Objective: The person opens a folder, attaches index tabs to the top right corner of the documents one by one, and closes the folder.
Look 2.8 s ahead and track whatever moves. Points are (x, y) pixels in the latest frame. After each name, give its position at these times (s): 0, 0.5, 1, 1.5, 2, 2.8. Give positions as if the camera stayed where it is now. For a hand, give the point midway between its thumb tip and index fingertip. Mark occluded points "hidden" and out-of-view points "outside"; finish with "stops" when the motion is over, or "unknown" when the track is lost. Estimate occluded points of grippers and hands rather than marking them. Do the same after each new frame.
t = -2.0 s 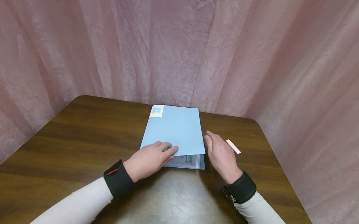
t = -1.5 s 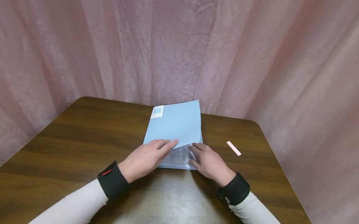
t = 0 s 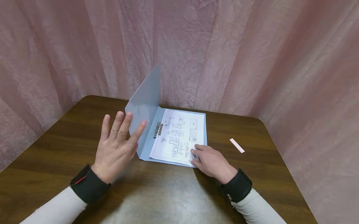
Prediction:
light blue folder: (147, 115) (140, 120) (139, 122) (140, 127) (143, 127) (143, 128)
left hand: (137, 130) (133, 134) (151, 141) (154, 144) stops

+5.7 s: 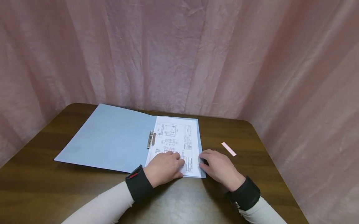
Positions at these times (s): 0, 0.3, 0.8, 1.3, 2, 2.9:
pad of pink index tabs: (229, 149) (228, 148) (227, 148) (227, 147) (226, 149) (196, 141)
left hand: (180, 170) (182, 169) (183, 160) (183, 155) (174, 158) (174, 159)
right hand: (198, 161) (214, 150) (225, 153) (227, 153) (228, 151) (199, 141)

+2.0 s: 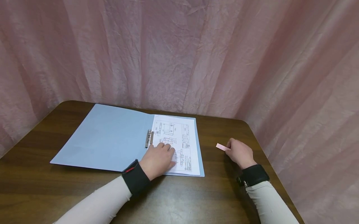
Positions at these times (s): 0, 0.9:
pad of pink index tabs: (223, 147) (194, 140)
right hand: (225, 150) (197, 140)

